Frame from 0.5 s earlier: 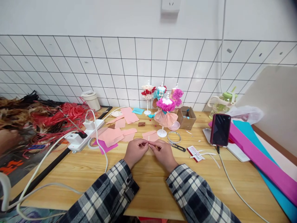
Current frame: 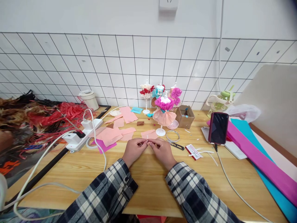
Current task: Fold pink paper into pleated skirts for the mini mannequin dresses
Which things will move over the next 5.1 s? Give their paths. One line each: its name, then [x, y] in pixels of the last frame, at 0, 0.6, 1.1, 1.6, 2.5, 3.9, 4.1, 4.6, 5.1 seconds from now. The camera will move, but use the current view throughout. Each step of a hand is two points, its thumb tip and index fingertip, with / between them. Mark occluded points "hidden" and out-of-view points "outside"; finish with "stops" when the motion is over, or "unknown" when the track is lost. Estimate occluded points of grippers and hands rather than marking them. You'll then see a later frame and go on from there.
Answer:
thin white tape strip: [148, 141] [150, 142] [153, 139] [154, 138] [153, 139] [161, 135] [161, 135] [161, 135] [169, 138]
left hand: [138, 141]/[141, 140] [139, 143]/[141, 144] [137, 140]/[138, 143] [130, 134]/[134, 133] [141, 143]/[140, 141] [137, 143]/[138, 143] [140, 141]/[138, 130] [143, 143]/[142, 145] [141, 144]/[141, 150]
right hand: [141, 142]/[138, 139] [143, 141]/[141, 141] [148, 136]/[147, 138] [151, 136]/[149, 137] [150, 136]/[149, 137] [155, 135]/[154, 134] [153, 136]/[152, 135] [154, 135]/[153, 134] [165, 132]/[164, 134]

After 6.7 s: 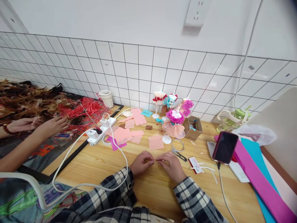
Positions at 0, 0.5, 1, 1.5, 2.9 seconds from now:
black thread snips: [179, 155] [179, 155] [179, 155] [179, 155] [184, 160]
left hand: [146, 160]/[145, 163] [148, 164]/[146, 165] [148, 164]/[146, 166] [165, 172]/[164, 167] [173, 173]/[173, 167]
right hand: [149, 159]/[146, 159] [149, 163]/[146, 160] [151, 164]/[147, 161] [179, 158]/[178, 151] [181, 162]/[180, 154]

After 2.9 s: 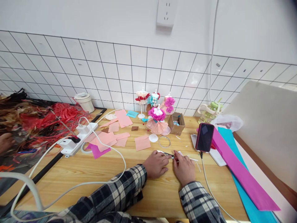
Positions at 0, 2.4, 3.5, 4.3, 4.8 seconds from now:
mini mannequin in magenta and pink dress: [157, 121] [156, 119] [121, 119] [123, 130] [121, 125]
left hand: [159, 170]/[159, 164] [101, 185]/[108, 184] [106, 106]/[115, 108] [106, 119]/[117, 118] [106, 120]/[117, 124]
right hand: [167, 158]/[166, 150] [142, 121]/[156, 111] [113, 111]/[127, 88] [117, 123]/[124, 130] [115, 121]/[111, 118]

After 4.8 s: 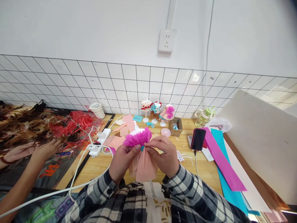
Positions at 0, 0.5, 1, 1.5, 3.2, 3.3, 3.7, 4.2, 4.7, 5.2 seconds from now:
mini mannequin in magenta and pink dress: [142, 149] [139, 142] [134, 138] [135, 135] [157, 126] [157, 126] [158, 124] stops
pink crepe paper sheet: [147, 143] [147, 143] [147, 143] [147, 143] [147, 143] [147, 143] [146, 147] [148, 160] [150, 161] [150, 158]
left hand: [132, 145]/[136, 143] [130, 139]/[135, 137] [123, 133]/[127, 130] unknown
right hand: [138, 147]/[136, 145] [143, 145]/[140, 137] [146, 150]/[143, 148] [137, 159]/[136, 163] [148, 135]/[149, 135] [149, 135]/[149, 136] [142, 156]/[140, 153] [141, 167]/[141, 165] [145, 166]/[143, 166] [145, 168]/[143, 167]

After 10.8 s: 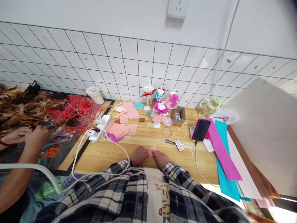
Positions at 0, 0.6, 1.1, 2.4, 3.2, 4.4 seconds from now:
pink crepe paper sheet: [151, 151] [151, 152] [151, 153] [152, 156] [152, 152] [145, 155]
right hand: [144, 155]/[144, 152] [146, 155]/[145, 154] [146, 155]/[145, 155] [146, 155]/[146, 155] [144, 152]/[144, 154] [166, 142]/[165, 142]

